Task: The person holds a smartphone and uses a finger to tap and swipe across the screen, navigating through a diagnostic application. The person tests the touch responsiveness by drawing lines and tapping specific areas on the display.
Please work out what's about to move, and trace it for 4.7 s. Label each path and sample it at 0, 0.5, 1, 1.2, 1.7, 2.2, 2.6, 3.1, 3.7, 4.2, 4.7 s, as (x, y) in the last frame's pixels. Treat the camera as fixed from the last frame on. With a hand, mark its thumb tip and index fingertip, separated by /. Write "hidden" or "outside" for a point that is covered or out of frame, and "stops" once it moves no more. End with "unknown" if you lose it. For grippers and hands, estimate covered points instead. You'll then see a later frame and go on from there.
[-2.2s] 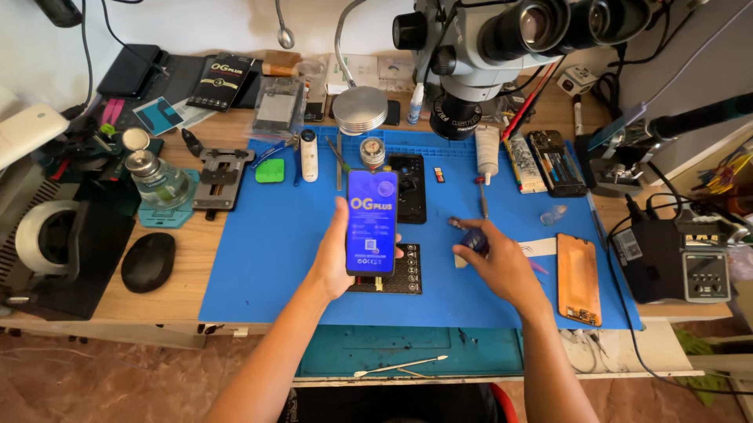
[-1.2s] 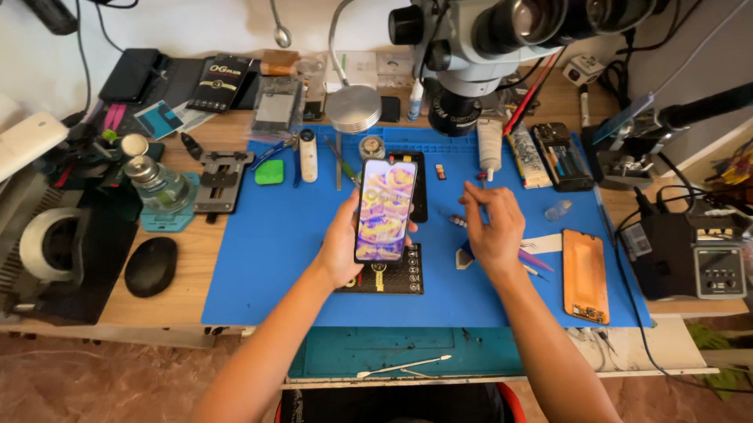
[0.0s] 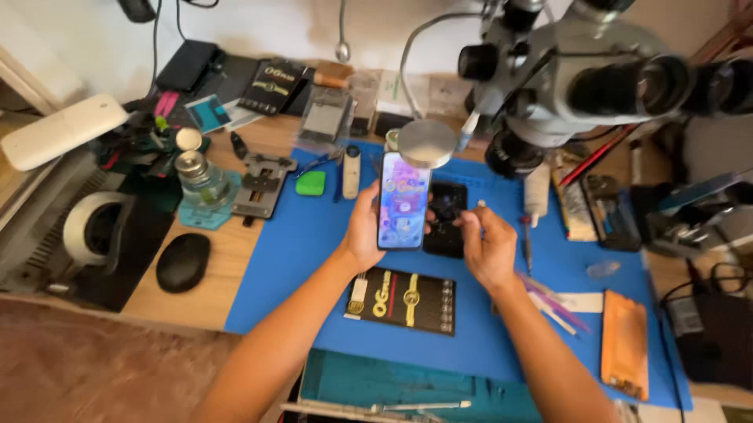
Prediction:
smartphone with lit screen and OG Plus film: (404, 201) (400, 194) (397, 192) (399, 194) (415, 210) (407, 205) (403, 200) (416, 213) (412, 208) (415, 209) (417, 214)
left hand: (381, 181)/(420, 192) (378, 174)/(415, 181) (376, 173)/(415, 179) (381, 175)/(417, 179) (393, 196)/(427, 202) (381, 185)/(414, 194) (382, 182)/(419, 186) (397, 197)/(433, 202) (387, 192)/(423, 200) (391, 192)/(430, 204) (397, 196)/(434, 209)
right hand: (469, 220)/(459, 229) (418, 253)/(413, 247) (435, 233)/(431, 228) (430, 239)/(423, 223) (429, 240)/(436, 207) (385, 278)/(382, 252) (428, 251)/(427, 224) (430, 236)/(447, 193) (425, 254)/(424, 234) (428, 244)/(436, 207) (419, 242)/(431, 203)

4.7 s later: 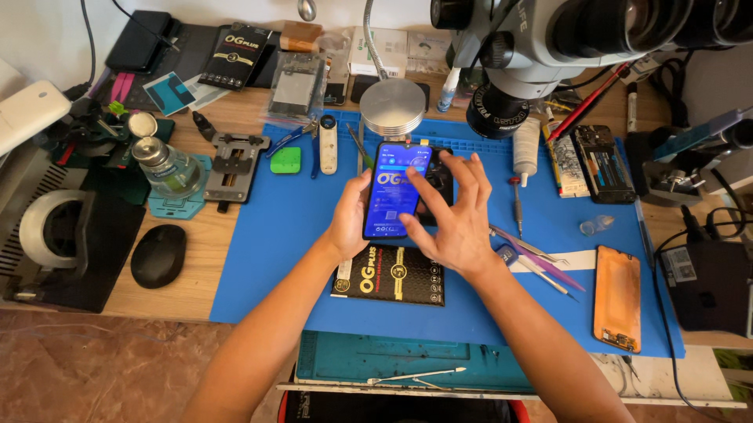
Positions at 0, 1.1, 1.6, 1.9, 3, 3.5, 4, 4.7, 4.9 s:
smartphone with lit screen and OG Plus film: (397, 190) (396, 189) (398, 191) (395, 188) (398, 191) (400, 194) (393, 187) (380, 179) (370, 174)
left hand: (374, 173)/(414, 184) (370, 173)/(412, 185) (370, 173)/(408, 182) (372, 172)/(411, 177) (372, 171)/(409, 183) (373, 169)/(410, 186) (364, 173)/(408, 185) (355, 162)/(399, 170) (343, 158)/(390, 160)
right hand: (400, 221)/(409, 178) (403, 217)/(415, 175) (399, 221)/(407, 179) (408, 217)/(418, 176) (398, 224)/(408, 181) (392, 225)/(398, 182) (401, 220)/(406, 182) (419, 205)/(416, 194) (411, 217)/(422, 177)

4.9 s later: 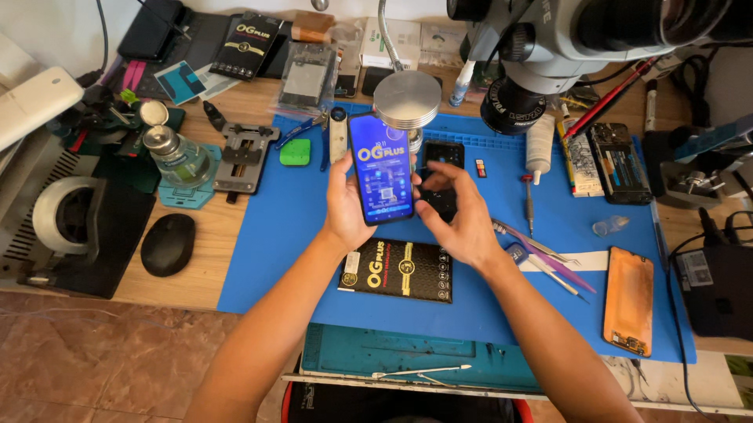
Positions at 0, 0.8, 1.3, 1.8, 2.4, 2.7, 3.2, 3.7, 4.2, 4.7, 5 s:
smartphone with lit screen and OG Plus film: (381, 167) (387, 170) (382, 166) (380, 166) (382, 167) (385, 170) (384, 169) (391, 172) (397, 176) (393, 175) (388, 171)
left hand: (354, 150)/(402, 153) (358, 158)/(408, 154) (353, 155)/(399, 148) (350, 152)/(398, 150) (353, 151)/(400, 151) (358, 152)/(403, 156) (355, 149)/(402, 155) (359, 157)/(404, 168) stops
right hand: (421, 212)/(433, 171) (398, 213)/(426, 164) (419, 207)/(433, 166) (415, 209)/(428, 168) (434, 200)/(433, 186) (418, 216)/(413, 193) (421, 212)/(413, 190) (407, 218)/(399, 188) (392, 223)/(385, 191) (394, 221)/(390, 188) (406, 215)/(401, 184)

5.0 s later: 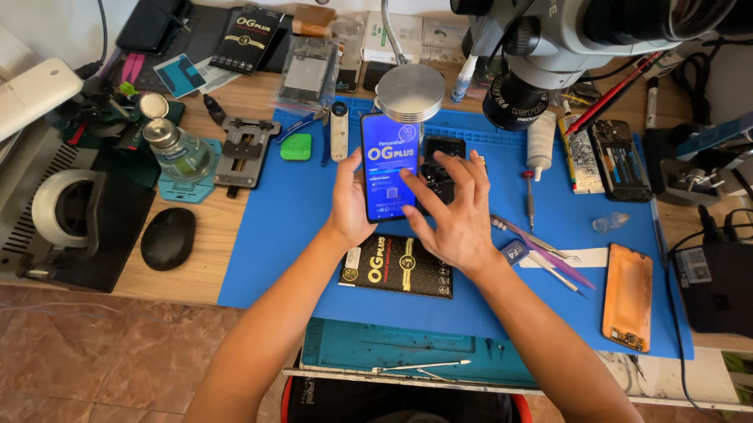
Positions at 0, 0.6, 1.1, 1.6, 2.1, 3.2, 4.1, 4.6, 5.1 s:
smartphone with lit screen and OG Plus film: (391, 167) (396, 170) (392, 168) (392, 168) (384, 164) (408, 181) (378, 160) (385, 163) (389, 166)
left hand: (362, 149)/(404, 159) (365, 149)/(408, 162) (362, 148)/(412, 159) (362, 151)/(411, 159) (355, 145)/(404, 152) (380, 160)/(427, 174) (351, 141)/(397, 144) (360, 140)/(404, 149) (362, 143)/(408, 152)
right hand: (408, 211)/(404, 180) (393, 218)/(390, 185) (399, 216)/(397, 183) (409, 214)/(411, 177) (403, 233)/(397, 215) (440, 201)/(443, 164) (416, 224)/(406, 213) (416, 222)/(405, 205) (414, 222)/(407, 200)

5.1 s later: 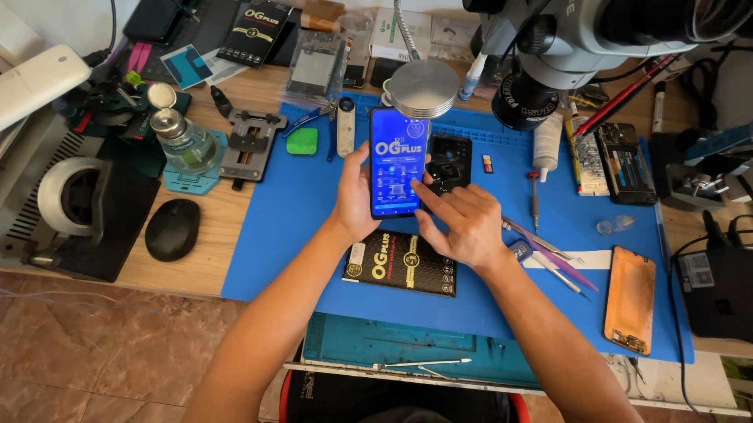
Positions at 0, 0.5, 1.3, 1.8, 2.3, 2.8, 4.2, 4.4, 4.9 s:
right hand: (421, 219)/(415, 197) (448, 219)/(439, 196) (410, 231)/(411, 195) (389, 243)/(386, 201) (401, 242)/(395, 204) (394, 242)/(389, 201) (450, 203)/(439, 176) (451, 200)/(439, 174) (454, 191)/(444, 175)

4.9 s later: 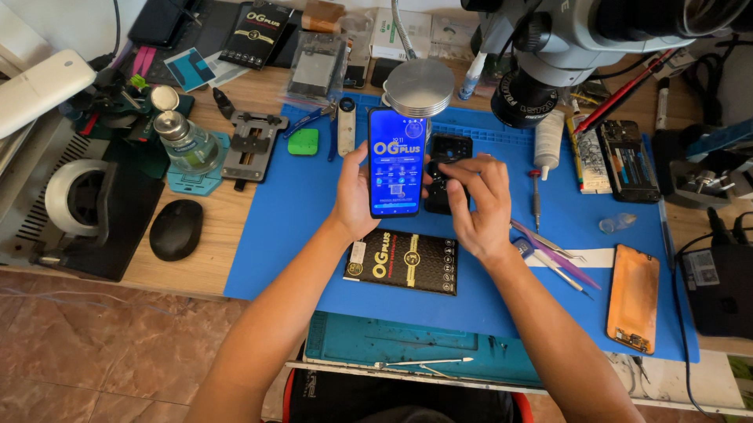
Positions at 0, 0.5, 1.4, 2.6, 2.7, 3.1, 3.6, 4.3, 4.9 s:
smartphone with lit screen and OG Plus film: (397, 162) (396, 162) (403, 166) (406, 168) (405, 168) (409, 169) (410, 170) (397, 164) (398, 164)
left hand: (368, 142)/(415, 147) (367, 142)/(416, 147) (375, 148)/(420, 156) (378, 152)/(417, 162) (378, 152)/(422, 163) (382, 152)/(419, 162) (382, 151)/(417, 159) (371, 149)/(413, 158) (375, 148)/(412, 155)
right hand: (453, 189)/(442, 173) (451, 184)/(446, 177) (433, 197)/(439, 163) (419, 203)/(434, 163) (419, 203)/(434, 164) (411, 201)/(434, 162) (404, 203)/(433, 163) (413, 218)/(435, 155) (416, 220)/(437, 155)

